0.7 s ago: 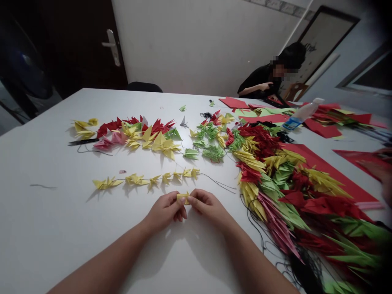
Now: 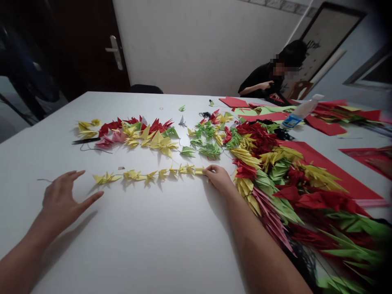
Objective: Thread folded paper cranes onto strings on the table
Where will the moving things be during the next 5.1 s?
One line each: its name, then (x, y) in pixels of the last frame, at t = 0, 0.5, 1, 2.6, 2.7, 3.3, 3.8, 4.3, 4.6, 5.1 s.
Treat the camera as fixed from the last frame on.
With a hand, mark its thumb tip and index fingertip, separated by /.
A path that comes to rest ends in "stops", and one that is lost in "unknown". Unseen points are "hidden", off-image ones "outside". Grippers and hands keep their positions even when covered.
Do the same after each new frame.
yellow folded paper crane: (199, 171) (200, 171) (195, 173) (191, 200) (191, 200) (191, 200) (145, 222) (64, 209) (15, 201) (15, 201)
string of yellow paper cranes: (150, 176) (151, 176) (146, 175) (129, 179) stops
yellow folded paper crane: hidden hidden hidden hidden hidden (197, 164) (199, 190) (200, 186) (166, 213) (163, 203)
left hand: (100, 188)/(86, 170) (106, 185)/(99, 177) (92, 184)/(92, 185) (155, 205)/(162, 192) (154, 202)/(161, 192) (171, 217)/(174, 201) (136, 230)/(145, 227) (59, 184)/(51, 177) (169, 216)/(170, 209) (164, 204)/(163, 208)
right hand: (203, 170)/(205, 174) (203, 170)/(205, 174) (197, 172)/(200, 176) (221, 133)/(222, 130) (222, 133)/(223, 132) (200, 158)/(204, 160) (205, 184)/(207, 187) (203, 183)/(204, 185) (172, 211)/(173, 214) (210, 183)/(209, 180)

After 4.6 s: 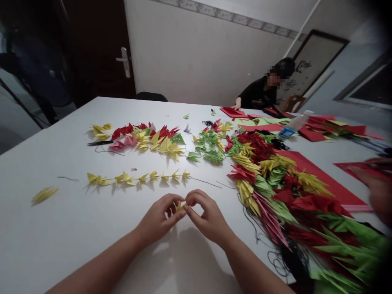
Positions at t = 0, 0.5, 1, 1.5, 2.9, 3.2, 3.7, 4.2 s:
yellow folded paper crane: (181, 208) (176, 201) (173, 196) (178, 187) (170, 178) (171, 180) (171, 180) (175, 182)
thin metal needle: (225, 185) (223, 185) (220, 185) hidden (177, 190) (175, 191) (176, 189) hidden
left hand: (184, 211)/(183, 206) (178, 201)/(175, 206) (174, 192)/(172, 197) (178, 184)/(176, 187) (171, 177)/(168, 179) (170, 178)/(167, 180) (170, 178)/(167, 180) (175, 185)/(174, 185)
right hand: (187, 206)/(187, 209) (216, 185)/(215, 183) (230, 188)/(225, 188) (220, 179)/(218, 181) (175, 194)/(177, 194) (174, 197)/(176, 198) (173, 194)/(176, 197) (175, 189)/(179, 192)

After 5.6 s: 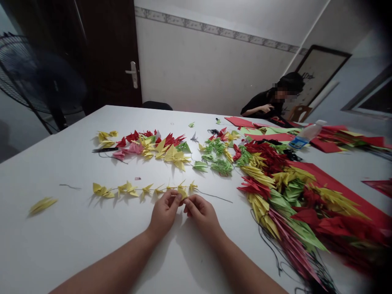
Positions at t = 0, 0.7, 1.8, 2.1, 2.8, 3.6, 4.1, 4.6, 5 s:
yellow folded paper crane: (183, 194) (181, 192) (181, 193) (182, 193) (183, 193) (191, 202) (195, 210) stops
left hand: (182, 194)/(180, 196) (181, 193)/(178, 195) (180, 193)/(178, 195) (181, 194)/(178, 195) (184, 195)/(182, 197) (188, 204)/(189, 206) (192, 210)/(193, 214) stops
right hand: (185, 200)/(185, 205) (187, 203)/(182, 201) (183, 201)/(185, 208) (185, 200)/(186, 205) (186, 199)/(186, 203) (198, 191)/(193, 191) (195, 192)/(195, 198) stops

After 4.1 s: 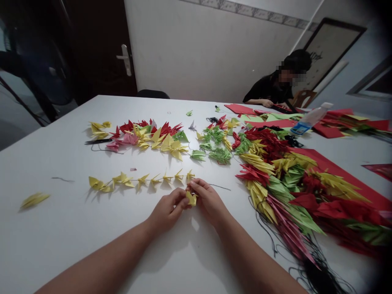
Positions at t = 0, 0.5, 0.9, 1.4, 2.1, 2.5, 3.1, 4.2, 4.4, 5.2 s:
yellow folded paper crane: (191, 198) (191, 198) (191, 199) (191, 200) (242, 175) (247, 181) (237, 184) (206, 188) stops
left hand: (188, 199)/(189, 202) (188, 199)/(189, 202) (187, 197)/(187, 201) (188, 196)/(186, 200) (200, 210)/(200, 206) (224, 189)/(222, 184) (213, 191)/(214, 194) (195, 192)/(194, 192) stops
right hand: (190, 181)/(191, 186) (190, 183)/(189, 187) (190, 183)/(190, 187) (189, 184)/(190, 188) (244, 165)/(245, 167) (253, 172)/(254, 174) (243, 174)/(244, 176) (206, 178)/(210, 181) stops

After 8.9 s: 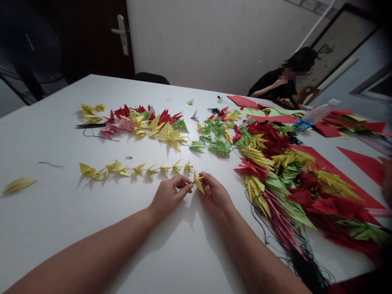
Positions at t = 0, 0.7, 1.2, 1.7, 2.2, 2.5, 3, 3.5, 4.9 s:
left hand: (192, 185)/(192, 185) (192, 182)/(191, 182) (192, 182)/(191, 181) (192, 183)/(191, 182) (192, 184)/(192, 183) (191, 184)/(192, 182) (191, 182)/(190, 181) (192, 182)/(190, 181) (187, 176)/(184, 177)

